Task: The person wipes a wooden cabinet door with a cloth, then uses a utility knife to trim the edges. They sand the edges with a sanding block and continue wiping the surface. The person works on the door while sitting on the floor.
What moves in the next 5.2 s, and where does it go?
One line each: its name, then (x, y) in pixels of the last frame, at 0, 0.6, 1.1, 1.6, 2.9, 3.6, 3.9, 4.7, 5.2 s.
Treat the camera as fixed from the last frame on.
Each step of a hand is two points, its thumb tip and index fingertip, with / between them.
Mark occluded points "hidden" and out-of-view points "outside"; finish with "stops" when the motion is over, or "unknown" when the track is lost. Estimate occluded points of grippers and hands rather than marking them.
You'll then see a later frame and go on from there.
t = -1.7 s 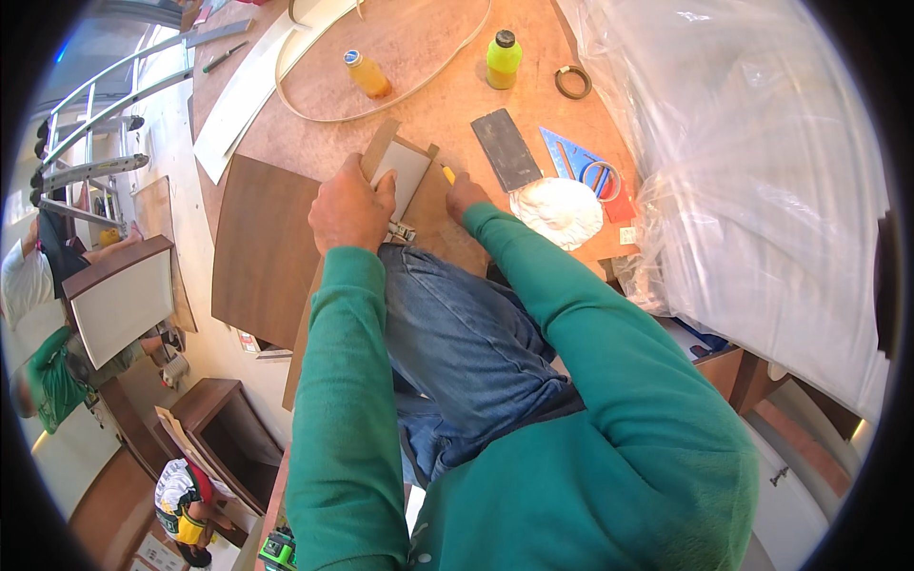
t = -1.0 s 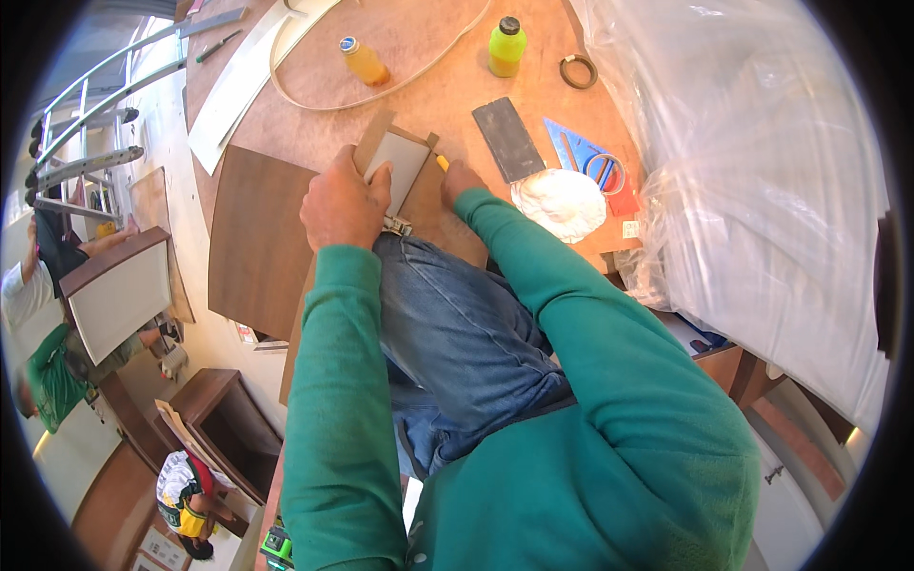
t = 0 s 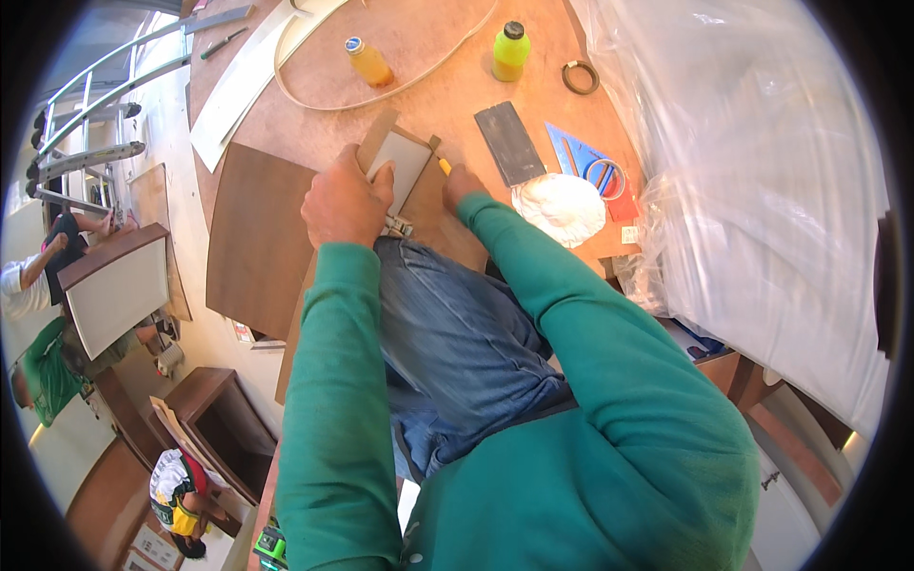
brown wooden cabinet door with hinges: (391, 186) (377, 189) (373, 193) (387, 202) (359, 265) (367, 291) (350, 276) (213, 540) (282, 324)
yellow utility knife: (446, 167) (470, 199) hidden hidden (502, 231) stops
left hand: (390, 170)/(361, 163) (374, 159)/(344, 150) (375, 158)/(345, 154) (391, 164)/(358, 161) (337, 336)/(306, 331) (367, 349)/(342, 339) (395, 356)/(370, 347) (201, 525)/(162, 473) (253, 377)/(211, 370)
right hand: (452, 189)/(459, 181) (480, 212)/(486, 194) (449, 152)/(444, 144) (456, 155)/(452, 148) (531, 250)/(526, 227) (410, 151)/(431, 152) (356, 182)/(370, 179) unknown

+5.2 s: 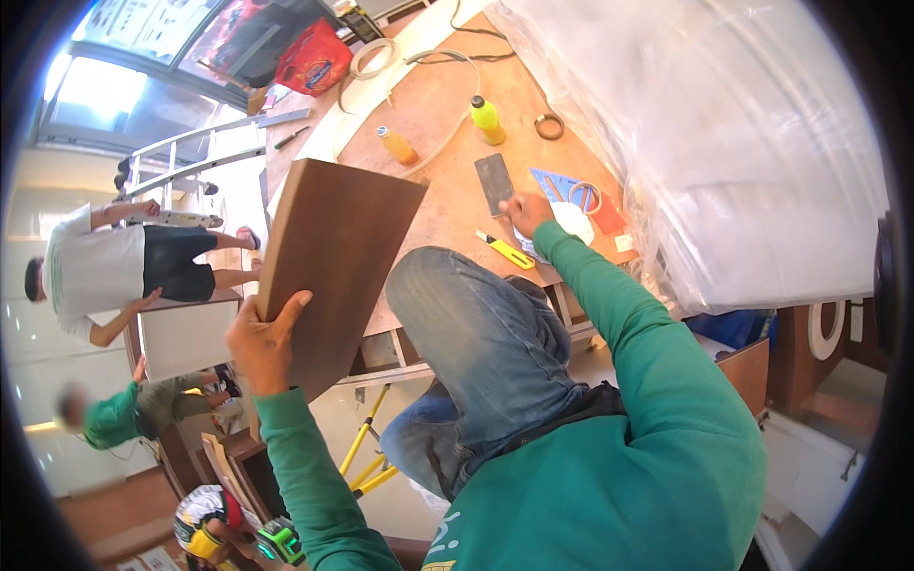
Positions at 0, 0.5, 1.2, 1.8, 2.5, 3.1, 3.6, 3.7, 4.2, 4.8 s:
brown wooden cabinet door with hinges: (331, 264) (391, 245) (412, 239) (419, 254) (464, 255) (459, 266) (466, 251) stops
yellow utility knife: (508, 251) (502, 248) (519, 247) (553, 258) (558, 264) (559, 235) (537, 268) stops
left hand: (305, 288)/(276, 294) (376, 272)/(344, 275) (373, 287)/(361, 280) (373, 301)/(361, 287) (401, 288)/(401, 272) (419, 291)/(411, 284) (446, 268)/(436, 260) (445, 269)/(434, 261) (443, 272)/(429, 265) (445, 274)/(432, 270)
right hand: (503, 203)/(513, 212) (512, 268)/(515, 248) (523, 262)/(529, 256) (549, 270)/(555, 261) (558, 275)/(563, 264) (554, 245)/(560, 239) (539, 283)/(545, 277) stops

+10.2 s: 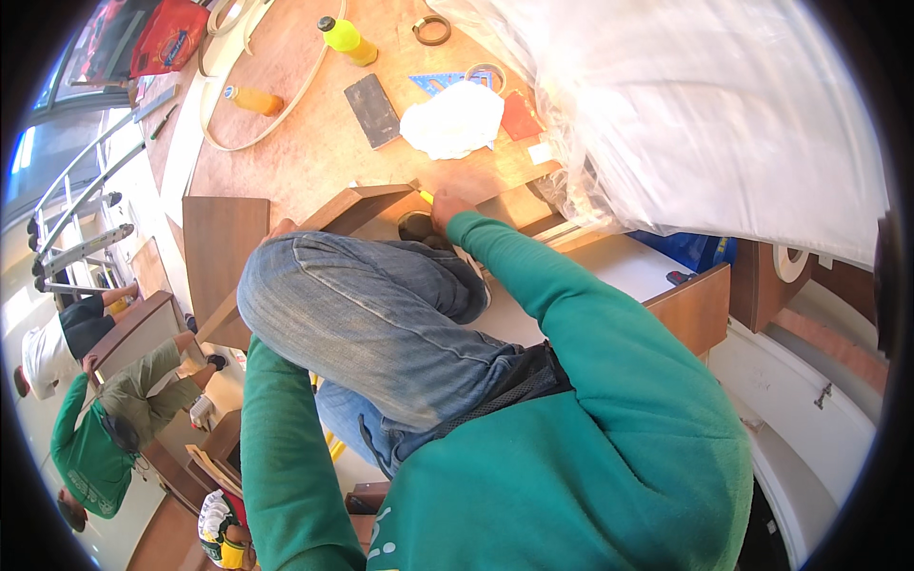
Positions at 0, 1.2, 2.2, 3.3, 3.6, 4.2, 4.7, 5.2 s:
brown wooden cabinet door with hinges: (337, 213) (325, 228) (249, 238) (213, 322) (223, 326) (223, 328) (218, 337) (214, 323)
yellow utility knife: (427, 197) (497, 169) stops
left hand: (313, 244)/(298, 244) (312, 255)/(291, 257) (235, 276)/(211, 293) (215, 362)/(202, 355) (204, 359)/(201, 345) (191, 374)/(197, 338) (177, 387)/(178, 356) (154, 378)/(156, 364)
right hand: (438, 210)/(444, 202) (434, 189)/(422, 170) (423, 193)/(424, 192) (172, 144)/(236, 92) (162, 193)/(173, 161) (198, 273)/(199, 237) (202, 294)/(195, 252) (204, 271)/(199, 218)

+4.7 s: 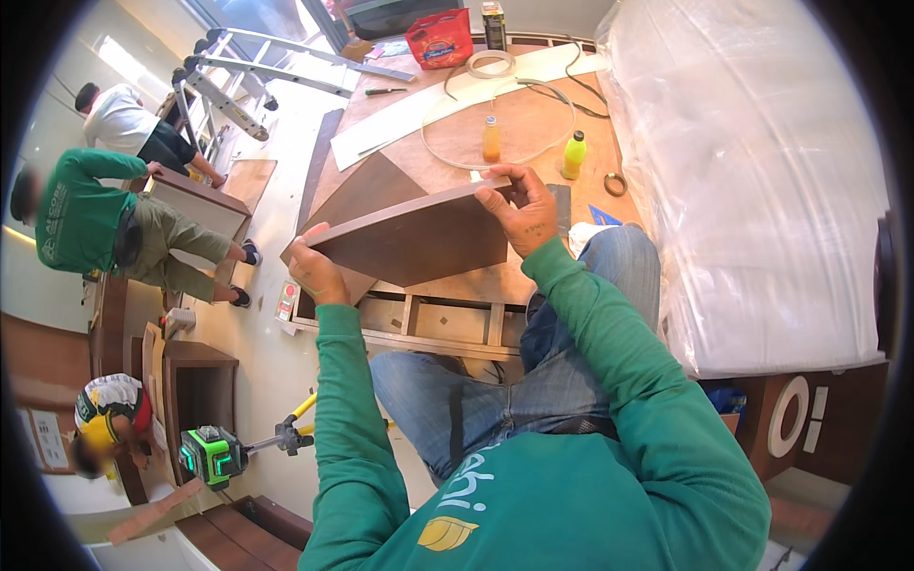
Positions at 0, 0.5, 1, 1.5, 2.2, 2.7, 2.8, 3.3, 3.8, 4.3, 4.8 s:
brown wooden cabinet door with hinges: (414, 236) (419, 225) (456, 241) (484, 219) (490, 181) (489, 194) (481, 196) (407, 231) (412, 255) (414, 267) (421, 260)
dark gray sanding block: (561, 208) (561, 208) (561, 208) (561, 208) (561, 208) (552, 209) (550, 207) (619, 170) (555, 247) (524, 226) (544, 241)
left hand: (296, 239)/(323, 223) (298, 208)/(299, 206) (494, 176)/(484, 156) (484, 169)/(479, 165) (485, 159)/(473, 151) (493, 182)/(483, 159) (499, 187)/(486, 164) (515, 190)/(498, 182) (523, 214)/(508, 209) (526, 235)/(509, 223) (526, 236)/(511, 223)
right hand: (479, 194)/(492, 172) (481, 187)/(492, 162) (476, 190)/(484, 164) (529, 156)/(536, 166) (546, 230)/(575, 214) (540, 232)/(569, 209) (544, 224)/(571, 207) (636, 190)/(626, 154) (568, 289)/(581, 225) (536, 265)/(552, 205) (560, 285)/(571, 221)

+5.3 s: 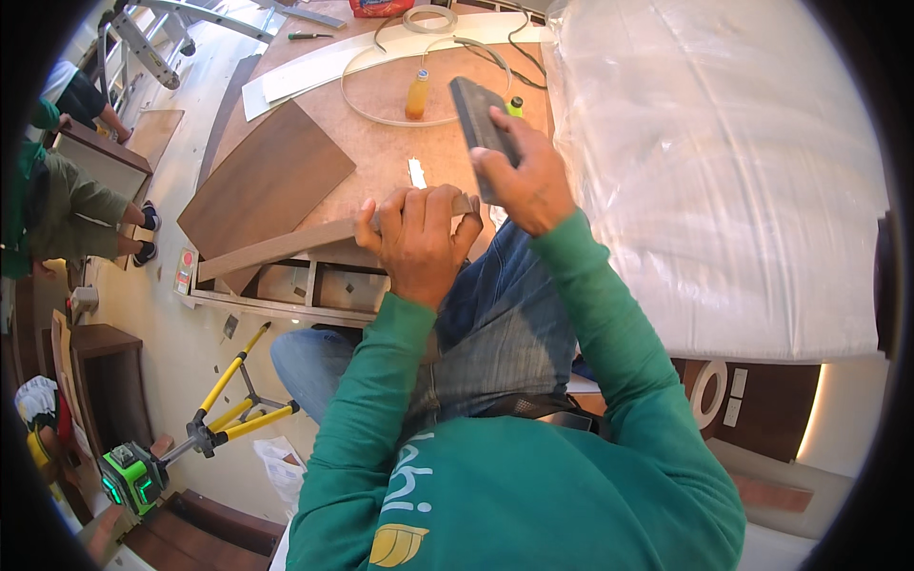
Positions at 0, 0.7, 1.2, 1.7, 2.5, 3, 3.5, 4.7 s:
brown wooden cabinet door with hinges: (340, 233) (332, 228) (325, 218) (322, 198) (325, 219) (326, 230) (325, 228) (319, 237)
dark gray sanding block: (486, 136) (470, 149) (586, 219) (590, 209) (510, 153) (502, 188) (554, 221) (554, 196)
left hand: (466, 206)/(451, 195) (457, 203)/(444, 187) (461, 195)/(442, 173) (443, 179)/(429, 155) (448, 200)/(448, 182) (447, 209)/(445, 188) (443, 207)/(438, 187) (438, 217)/(436, 196)
right hand: (479, 163)/(499, 117) (462, 177)/(481, 131) (534, 269)/(550, 200) (503, 275)/(528, 200) (489, 201)/(519, 140) (475, 251)/(509, 172) (494, 295)/(530, 207) (471, 259)/(502, 192)

